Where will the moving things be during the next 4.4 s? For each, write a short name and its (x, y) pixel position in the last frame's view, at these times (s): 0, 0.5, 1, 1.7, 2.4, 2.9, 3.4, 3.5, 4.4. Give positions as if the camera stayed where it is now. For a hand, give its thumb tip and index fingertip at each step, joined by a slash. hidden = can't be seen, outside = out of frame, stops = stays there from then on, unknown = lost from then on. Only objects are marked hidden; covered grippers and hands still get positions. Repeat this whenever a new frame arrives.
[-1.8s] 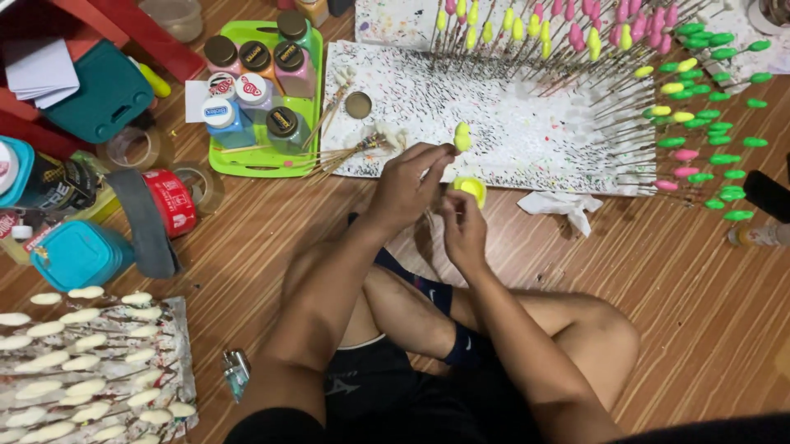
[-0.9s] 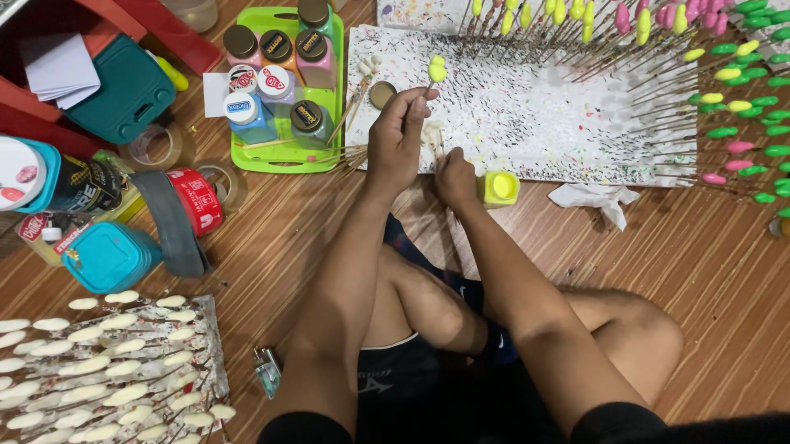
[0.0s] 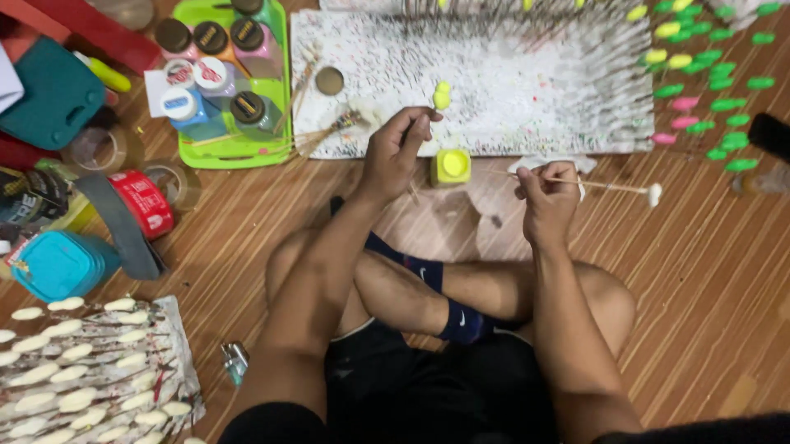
yellow-tipped float stick: (442, 96) (448, 99) (453, 98) (482, 143) (493, 160) (493, 159) (483, 151) (471, 132) (467, 124)
long white-tipped stick with blue band: (585, 184) (530, 177) (525, 177) (616, 178) (617, 186) (618, 182) (616, 184) (590, 178) (562, 162)
left hand: (427, 119)/(440, 119) (437, 121)/(450, 118) (440, 125)/(452, 116) (465, 158)/(472, 169) (474, 170)/(480, 181) (474, 170)/(479, 182) (466, 162)/(472, 176) (453, 149)/(461, 162) (450, 143)/(466, 149)
right hand: (527, 168)/(548, 174) (489, 167)/(484, 167) (484, 173)/(483, 173) (566, 161)/(557, 152) (538, 178)/(536, 172) (541, 175)/(538, 169) (562, 164)/(551, 159) (523, 155)/(516, 151) (510, 157)/(503, 154)

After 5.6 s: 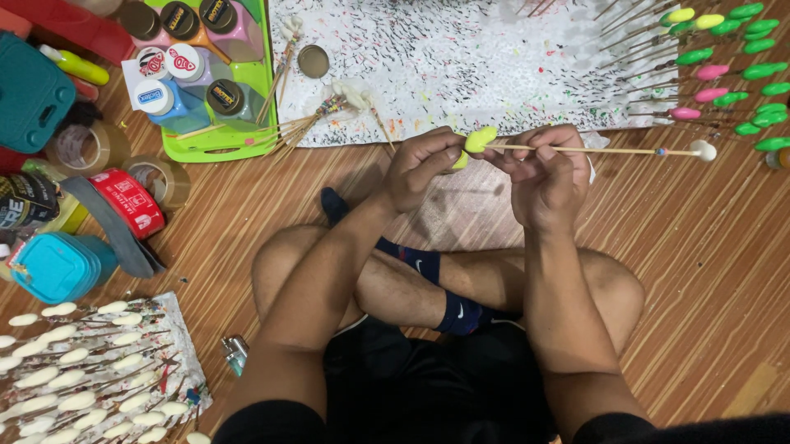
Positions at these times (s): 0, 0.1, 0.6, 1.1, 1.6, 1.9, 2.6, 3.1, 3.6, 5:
yellow-tipped float stick: (480, 139) (480, 139) (437, 93) (436, 91) (471, 138) (480, 150) (481, 152) (481, 151) (480, 149) (466, 133)
long white-tipped stick with blue band: (599, 150) (596, 149) (534, 149) (527, 148) (608, 154) (618, 165) (618, 165) (619, 169) (616, 166) (586, 135)
left hand: (456, 150)/(472, 158) (456, 151)/(472, 159) (422, 123)/(444, 119) (426, 119)/(444, 118) (462, 151)/(469, 158) (470, 159)/(479, 164) (469, 160)/(478, 163) (470, 158)/(480, 161) (468, 157)/(476, 163) (459, 148)/(468, 153)
right hand: (547, 146)/(542, 141) (550, 145)/(546, 141) (482, 150)/(475, 147) (476, 151)/(471, 146) (565, 143)/(559, 138) (556, 154)/(551, 148) (549, 150)/(547, 144) (547, 155)/(543, 148) (556, 146)/(550, 140) (556, 133)/(546, 126)

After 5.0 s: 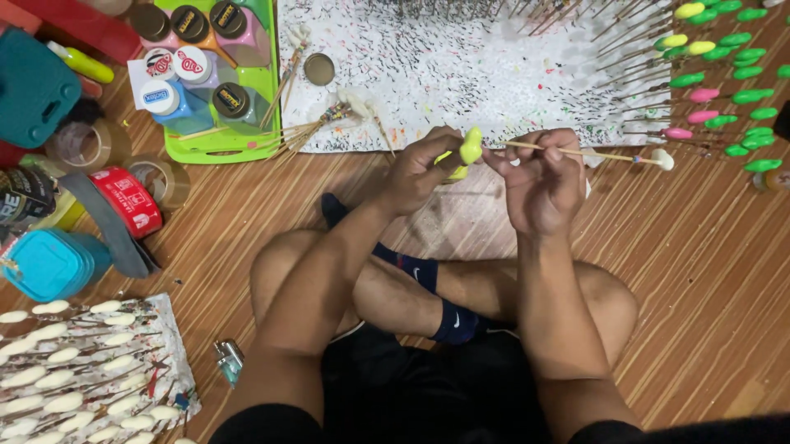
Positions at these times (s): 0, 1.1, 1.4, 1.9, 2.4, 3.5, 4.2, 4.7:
yellow-tipped float stick: (470, 146) (479, 152) (469, 133) (313, 29) (343, 29) (434, 71) (630, 20) outside
long white-tipped stick with blue band: (586, 153) (584, 154) (595, 149) (504, 98) (488, 134) hidden (475, 138) (475, 138)
left hand: (463, 160)/(471, 165) (468, 164)/(475, 171) (454, 147)/(463, 158) (352, 76)/(360, 44) (366, 78)/(374, 60) (434, 107)/(438, 93) (409, 129)/(406, 106) (405, 157)/(405, 131)
right hand: (558, 150)/(548, 143) (548, 151)/(541, 144) (550, 137)/(543, 132) (506, 129)/(516, 130) (501, 158)/(506, 155) (466, 127)/(468, 109) (563, 82)/(564, 77) (586, 33)/(588, 34)

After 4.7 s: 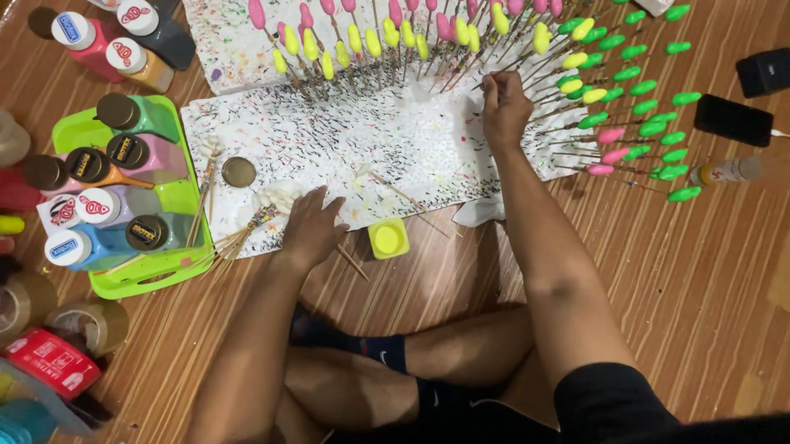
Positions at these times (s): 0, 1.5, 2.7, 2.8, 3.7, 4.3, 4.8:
yellow-tipped float stick: (539, 42) (515, 36) (509, 47) stops
bunch of white-tipped sticks: (204, 191) (204, 191) (204, 191) (204, 191) (202, 141) (233, 153) (371, 243)
left hand: (345, 228)/(339, 200) (348, 226)/(342, 198) (350, 221)/(344, 193) (349, 220)/(343, 191) (221, 159)/(206, 141) (238, 175)/(232, 145) (368, 259)/(365, 226)
right hand: (489, 80)/(492, 80) (472, 70)/(477, 71) (477, 101)/(482, 93) (478, 115)/(484, 106) (473, 196)/(471, 189) (466, 201)/(466, 192) (402, 227)/(401, 218)

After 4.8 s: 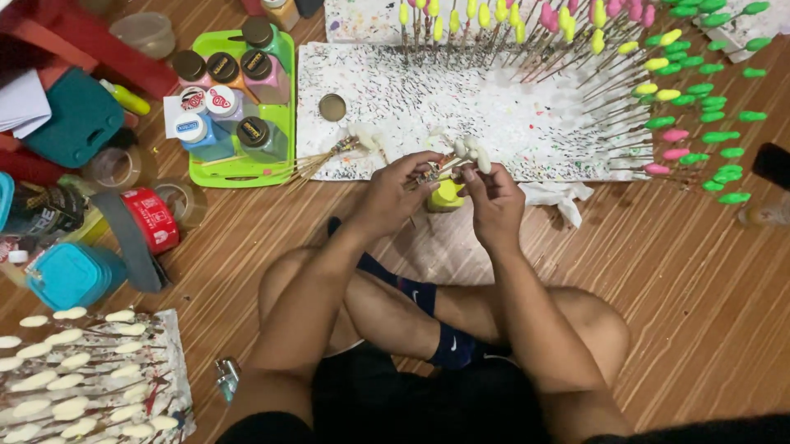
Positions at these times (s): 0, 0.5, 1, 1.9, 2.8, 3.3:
bunch of white-tipped sticks: (447, 166) (446, 152) (453, 182) (452, 168) (385, 140) (328, 116)
white-tipped float stick: hidden (521, 169) (517, 177) (510, 188) (501, 185) (544, 186)
white-tipped float stick: hidden hidden (484, 168) (487, 181) (479, 182) (507, 186)
white-tipped float stick: hidden hidden hidden (467, 171) (414, 184) (414, 184)
left hand: (436, 188)/(442, 159) (427, 168)/(444, 159) (444, 194)/(457, 187) (436, 169)/(450, 165) (389, 146)/(395, 144) (330, 128)/(334, 126)
right hand: (469, 173)/(469, 167) (520, 167)/(525, 167) (478, 180)/(518, 181) (485, 177)/(500, 154) (479, 179)/(487, 151) (508, 183)/(527, 157)

